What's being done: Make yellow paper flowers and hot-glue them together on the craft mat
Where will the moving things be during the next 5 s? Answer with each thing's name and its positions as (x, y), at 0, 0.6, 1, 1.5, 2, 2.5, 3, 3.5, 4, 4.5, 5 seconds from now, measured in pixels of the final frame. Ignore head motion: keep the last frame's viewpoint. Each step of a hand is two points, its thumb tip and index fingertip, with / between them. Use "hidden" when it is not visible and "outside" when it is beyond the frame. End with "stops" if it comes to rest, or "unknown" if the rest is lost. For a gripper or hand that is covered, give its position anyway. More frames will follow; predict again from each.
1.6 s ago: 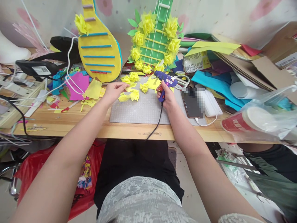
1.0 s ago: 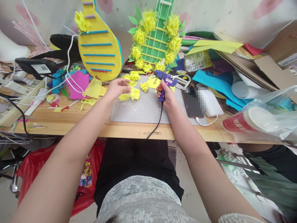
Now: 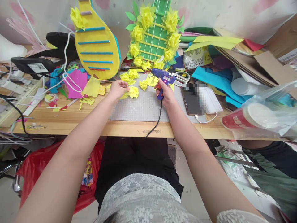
blue hot glue gun: (163, 77) (162, 76) (185, 70) (204, 76) (178, 67) (158, 80) stops
left hand: (129, 90)/(127, 86) (130, 91)/(127, 86) (129, 87)/(125, 82) (128, 88)/(126, 82) (131, 86)/(131, 85) (135, 92)/(135, 88) (135, 96)/(134, 90) (135, 95)/(133, 94) (128, 92)/(128, 90) (119, 85)/(119, 85) (120, 93)/(117, 90)
right hand: (159, 76)/(158, 85) (158, 77)/(157, 86) (179, 72)/(178, 81) (199, 74)/(195, 83) (172, 68)/(171, 76) (150, 82)/(152, 88) (151, 82)/(152, 89) stops

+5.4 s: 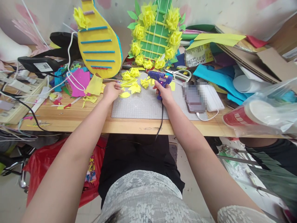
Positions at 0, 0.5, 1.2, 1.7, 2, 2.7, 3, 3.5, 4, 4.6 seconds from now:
blue hot glue gun: (161, 77) (160, 77) (151, 84) (151, 84) (152, 84) (156, 80) (164, 75) stops
yellow paper petal: (123, 87) (123, 86) (129, 83) (130, 83) (131, 83) (131, 82) (129, 82) (128, 80) (127, 79) (131, 79)
left hand: (123, 92)/(121, 89) (121, 90)/(120, 85) (129, 86)/(125, 80) (131, 86)/(126, 80) (132, 86)/(128, 80) (132, 87)/(129, 79) (131, 84)/(127, 81) (131, 80)/(127, 79) (128, 76)/(124, 78) (130, 82)/(128, 77)
right hand: (155, 80)/(155, 86) (155, 80)/(155, 87) (146, 88)/(150, 93) (147, 88)/(151, 92) (147, 88)/(151, 93) (152, 82)/(153, 91) (162, 73)/(158, 85) stops

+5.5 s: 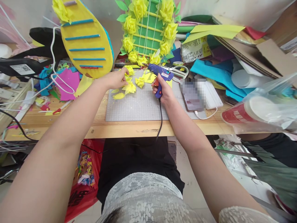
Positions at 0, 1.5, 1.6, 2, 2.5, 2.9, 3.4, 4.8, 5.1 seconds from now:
blue hot glue gun: (161, 71) (160, 73) (161, 72) (161, 72) (161, 73) (161, 73) (158, 74) (149, 82) (149, 82)
yellow paper petal: hidden hidden hidden hidden hidden (113, 87) (116, 82) (126, 81) (127, 81)
left hand: (128, 85)/(129, 75) (131, 90)/(126, 85) (130, 90)/(126, 85) (131, 90)/(129, 89) unknown
right hand: (158, 71)/(154, 81) (157, 71)/(154, 83) (158, 71)/(154, 83) (159, 72)/(155, 82) (158, 71)/(154, 81) (158, 72)/(155, 82) (154, 75)/(153, 85) (144, 87)/(145, 89) (143, 87)/(145, 90)

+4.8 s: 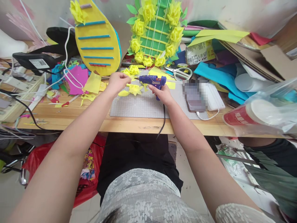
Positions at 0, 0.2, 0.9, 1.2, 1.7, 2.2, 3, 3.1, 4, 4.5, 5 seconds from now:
blue hot glue gun: (153, 81) (153, 80) (153, 80) (161, 74) (166, 72) stops
left hand: (130, 81)/(130, 82) (131, 82)/(131, 82) (132, 82)/(132, 82) (131, 81)/(132, 80) (132, 76)/(132, 75) (130, 75)/(132, 76) (133, 85)/(127, 80) (133, 86)/(128, 80) (134, 85)/(130, 79) (135, 88)/(133, 85) (135, 87)/(131, 89)
right hand: (148, 85)/(149, 88) (148, 85)/(149, 88) (148, 84)/(152, 89) (156, 76)/(156, 86) (163, 71)/(160, 83) stops

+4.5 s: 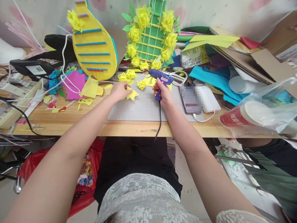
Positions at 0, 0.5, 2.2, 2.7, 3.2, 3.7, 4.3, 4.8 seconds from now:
blue hot glue gun: (161, 76) (161, 77) (160, 77) (161, 76) (161, 77) (148, 86) stops
yellow paper flower: (132, 95) (131, 93) (133, 87) stops
left hand: (132, 92)/(130, 89) (132, 91)/(128, 93) (126, 89)/(126, 90) (115, 93)/(114, 93) (121, 100)/(117, 99) (124, 91)/(120, 86) (128, 87)/(123, 82) (129, 88)/(123, 82)
right hand: (158, 76)/(156, 87) (158, 76)/(156, 87) (157, 76)/(155, 87) (157, 76)/(156, 87) (158, 76)/(156, 87) (143, 90)/(146, 94) (143, 93)/(144, 93) (143, 92)/(144, 92)

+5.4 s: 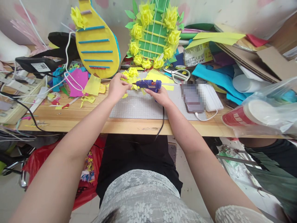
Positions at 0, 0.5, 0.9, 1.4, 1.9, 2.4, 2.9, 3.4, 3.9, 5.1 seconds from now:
blue hot glue gun: (149, 85) (148, 85) (153, 81) (167, 73) stops
left hand: (132, 86)/(127, 79) (130, 84)/(125, 79) (128, 82)/(122, 80) (128, 88)/(126, 82) (127, 87)/(125, 82) (127, 81)/(125, 81) (132, 83)/(126, 81) (133, 84)/(124, 81) stops
right hand: (145, 89)/(146, 89) (144, 90)/(145, 89) (148, 86)/(151, 89) (162, 74)/(162, 84) stops

